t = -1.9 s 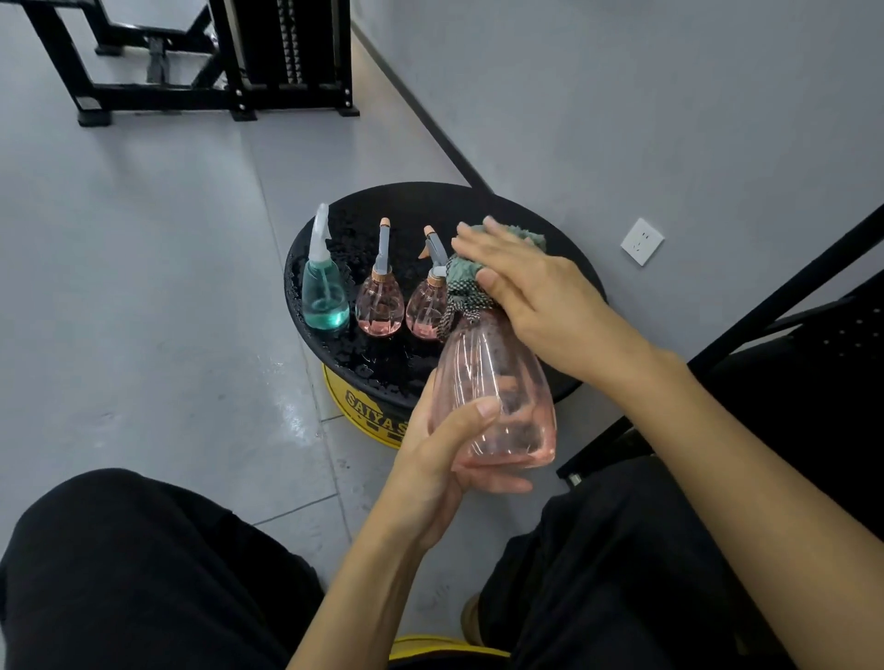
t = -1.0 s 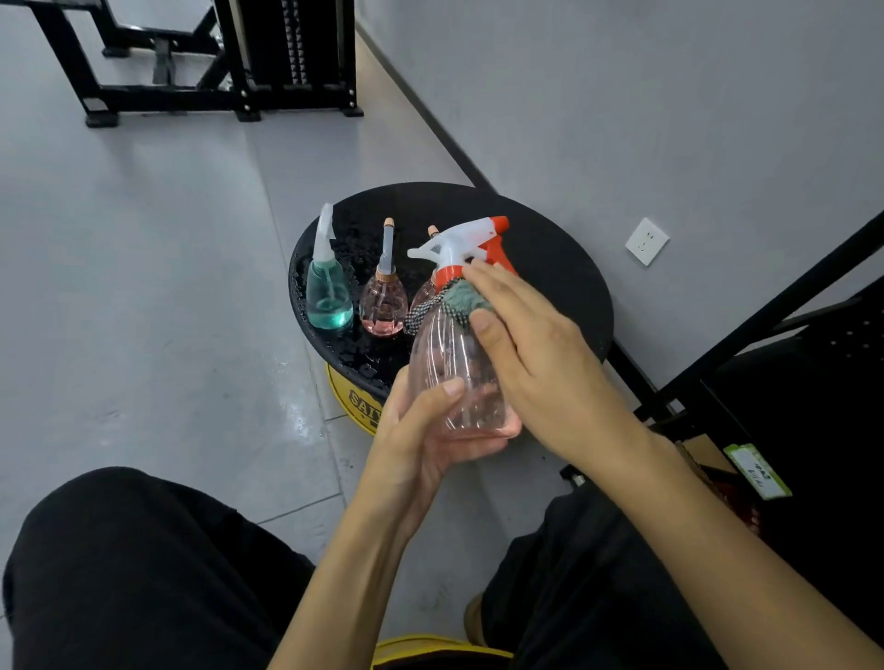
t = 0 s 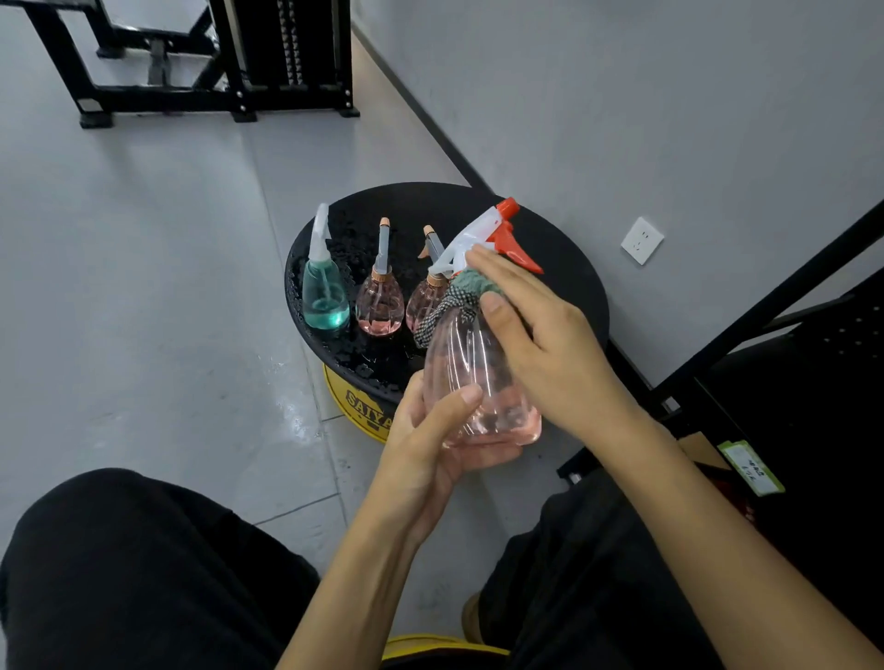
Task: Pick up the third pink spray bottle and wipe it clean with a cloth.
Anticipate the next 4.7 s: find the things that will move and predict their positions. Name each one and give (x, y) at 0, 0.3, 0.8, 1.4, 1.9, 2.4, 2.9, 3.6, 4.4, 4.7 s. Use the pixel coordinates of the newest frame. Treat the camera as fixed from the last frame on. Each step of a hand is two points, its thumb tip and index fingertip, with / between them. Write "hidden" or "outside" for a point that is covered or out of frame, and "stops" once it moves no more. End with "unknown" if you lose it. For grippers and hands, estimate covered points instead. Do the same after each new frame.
pink spray bottle with red and white trigger: (475, 351) (449, 363) (438, 373) (445, 381) (446, 381) (456, 381) (457, 366) (463, 334) (470, 371) (447, 376)
green cloth with checkered trim: (467, 293) (441, 343) (433, 356) (436, 351) (436, 356) (427, 353) (442, 323) (451, 362) (452, 303) (440, 348)
left hand: (482, 395)/(481, 358) (469, 383)/(482, 353) (444, 379)/(477, 359) (436, 369)/(483, 378) (458, 388)/(478, 365) (439, 374)/(487, 384) (438, 380)/(485, 367) (416, 369)/(468, 357) (435, 375)/(503, 388) (432, 375)/(482, 388)
right hand: (481, 295)/(468, 255) (458, 339)/(441, 290) (453, 356)/(434, 298) (452, 354)/(428, 299) (452, 363)/(429, 305) (445, 350)/(420, 299) (460, 321)/(438, 280) (440, 406)/(414, 335) (470, 305)/(458, 250) (451, 361)/(434, 289)

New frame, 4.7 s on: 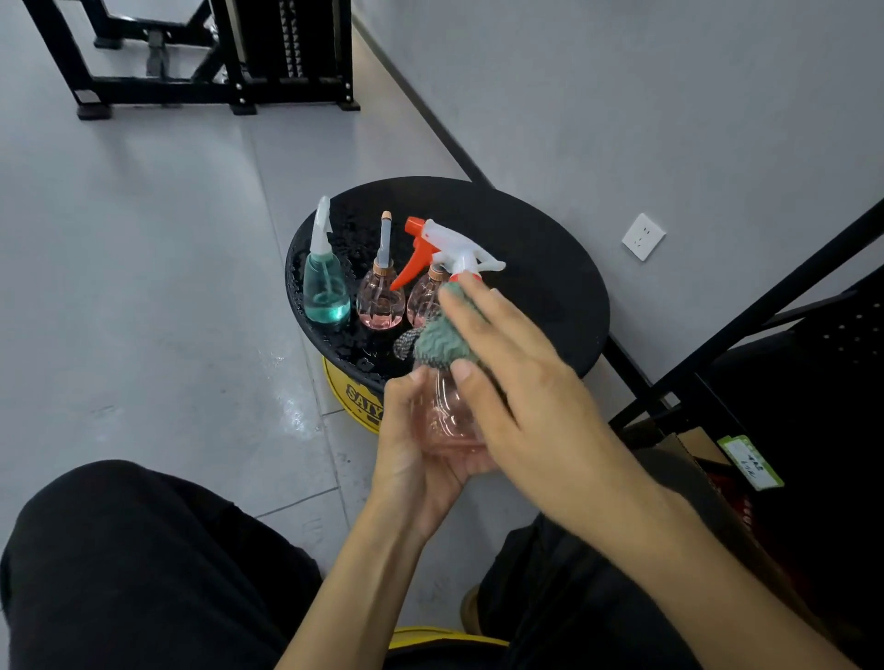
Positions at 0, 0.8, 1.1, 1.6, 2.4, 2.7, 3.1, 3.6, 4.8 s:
pink spray bottle with red and white trigger: (452, 367) (448, 375) (481, 364) (496, 382) (498, 369) (504, 362) (482, 361) (483, 361) (498, 359)
green cloth with checkered trim: (445, 340) (461, 337) (478, 247) (475, 255) (470, 251) (486, 237) (486, 271) (473, 269) (483, 248)
left hand: (436, 367)/(487, 380) (428, 365)/(482, 374) (457, 370)/(505, 359) (502, 403)/(542, 383) (501, 395)/(539, 366) (502, 394)/(549, 373) (480, 390)/(527, 361) (481, 392)/(526, 364) (501, 399)/(522, 363)
right hand: (456, 353)/(439, 280) (455, 367)/(432, 301) (478, 257)/(465, 200) (455, 283)/(437, 220) (479, 263)/(463, 207) (504, 247)/(491, 194) (499, 287)/(476, 229) (481, 281)/(455, 227) (496, 243)/(482, 207)

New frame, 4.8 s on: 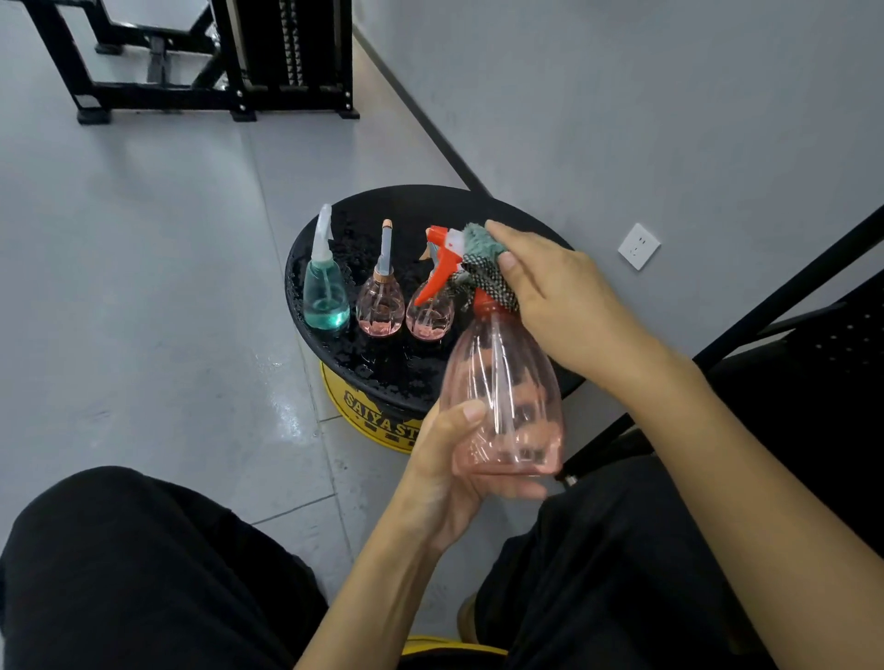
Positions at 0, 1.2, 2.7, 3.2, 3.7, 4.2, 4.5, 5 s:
pink spray bottle with red and white trigger: (500, 367) (474, 379) (470, 375) (458, 377) (454, 376) (453, 331) (461, 373) (453, 381)
green cloth with checkered trim: (485, 258) (471, 308) (467, 308) (451, 333) (447, 361) (445, 387) (454, 321) (452, 363)
left hand: (504, 407)/(523, 371) (492, 420)/(525, 395) (459, 383)/(503, 382) (442, 367)/(488, 370) (432, 375)/(484, 377) (409, 364)/(463, 360) (429, 372)/(485, 376) (429, 372)/(483, 376)
right hand: (498, 253)/(484, 218) (480, 318)/(465, 266) (483, 324)/(471, 273) (466, 338)/(451, 288) (463, 385)/(444, 322) (449, 418)/(422, 355) (471, 336)/(450, 280) (463, 384)/(446, 320)

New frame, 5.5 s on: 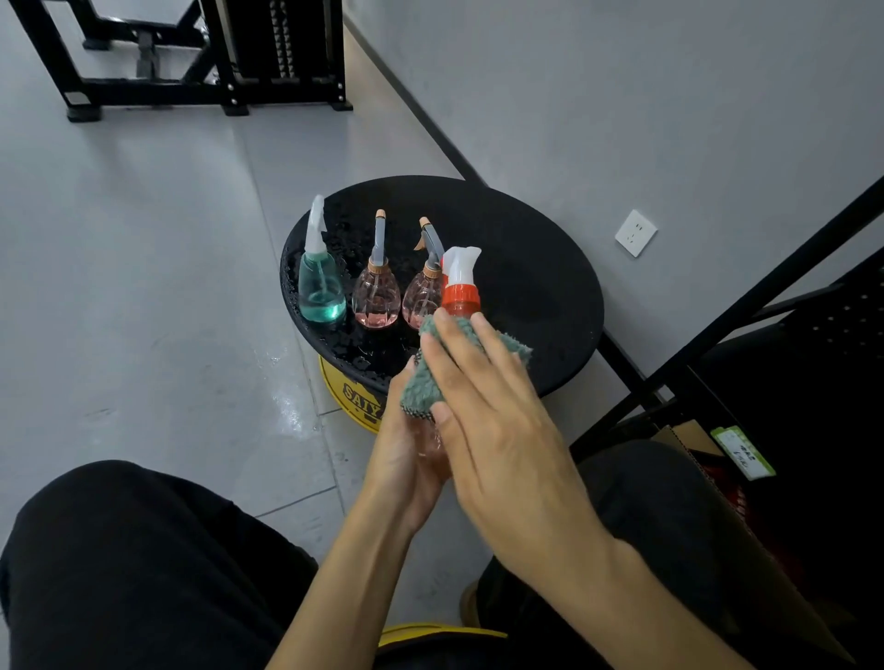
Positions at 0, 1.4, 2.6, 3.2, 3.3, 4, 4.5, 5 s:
pink spray bottle with red and white trigger: (456, 315) (437, 376) (437, 335) (431, 342) (436, 339) (490, 318) (489, 307) (488, 308)
green cloth with checkered trim: (453, 363) (427, 349) (429, 389) (463, 366) (466, 369) (572, 326) (564, 314) (549, 354)
left hand: (422, 363)/(474, 356) (414, 358)/(471, 362) (403, 361)/(469, 374) (435, 351)/(470, 349) (449, 351)/(464, 344) (496, 346)/(483, 321) (499, 337)/(486, 302) (495, 341)/(484, 298)
right hand: (448, 393)/(429, 324) (437, 363)/(419, 308) (429, 427)/(398, 374) (470, 391)/(462, 339) (481, 392)/(468, 349) (587, 312)/(576, 291) (572, 298)/(567, 281) (540, 358)/(545, 334)

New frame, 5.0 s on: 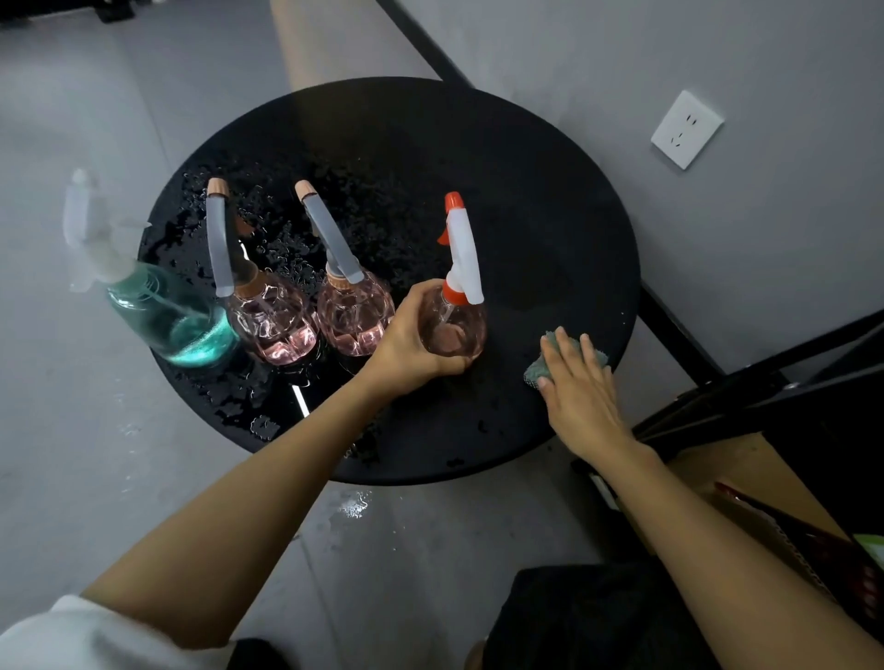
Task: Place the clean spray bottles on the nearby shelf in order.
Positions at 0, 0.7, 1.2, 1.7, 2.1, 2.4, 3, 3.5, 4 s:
pink spray bottle with red and white trigger: (454, 309) (453, 311) (454, 313) (483, 355) (595, 395) (883, 508) outside outside outside
left hand: (469, 364)/(449, 290) (469, 366)/(447, 292) (475, 374)/(449, 295) (499, 423)/(478, 336) (626, 509)/(614, 364) outside outside outside outside
right hand: (544, 374)/(550, 332) (539, 358)/(544, 320) (568, 431)/(527, 425) (682, 544)/(613, 533) outside/(864, 650) unknown

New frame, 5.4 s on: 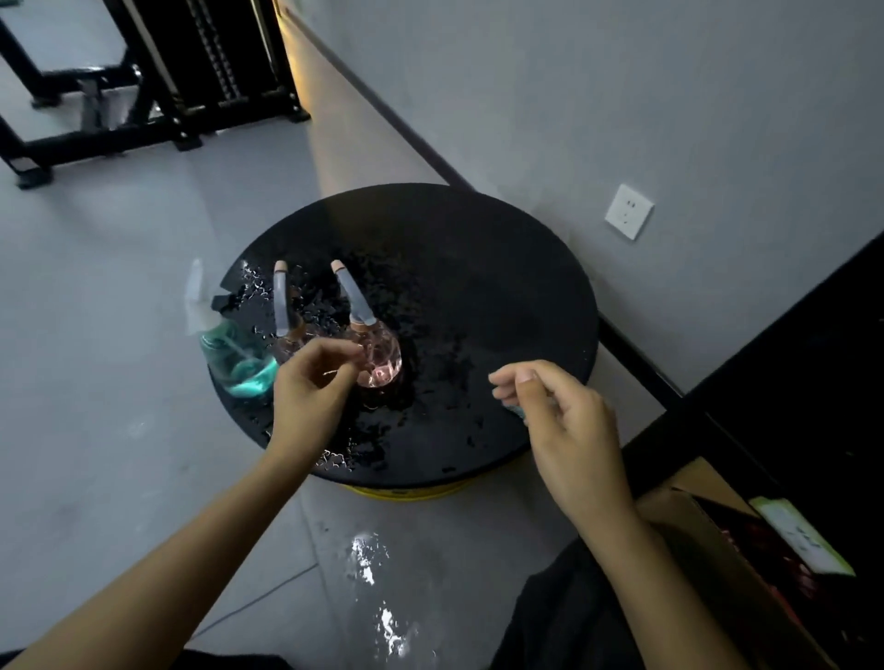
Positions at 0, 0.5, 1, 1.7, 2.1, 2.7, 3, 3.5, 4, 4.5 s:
pink spray bottle with grey and peach trigger: (372, 343) (380, 345) (383, 345) (431, 345) (587, 381) outside outside outside outside outside
left hand: (352, 366)/(361, 355) (386, 339)/(356, 311) (401, 371)/(372, 321) (460, 387)/(432, 322) (635, 475)/(625, 354) outside outside outside outside outside
right hand: (530, 368)/(494, 379) (474, 385)/(447, 396) (477, 393)/(452, 401) (602, 406)/(560, 406) (872, 483)/(804, 461) outside outside outside outside outside

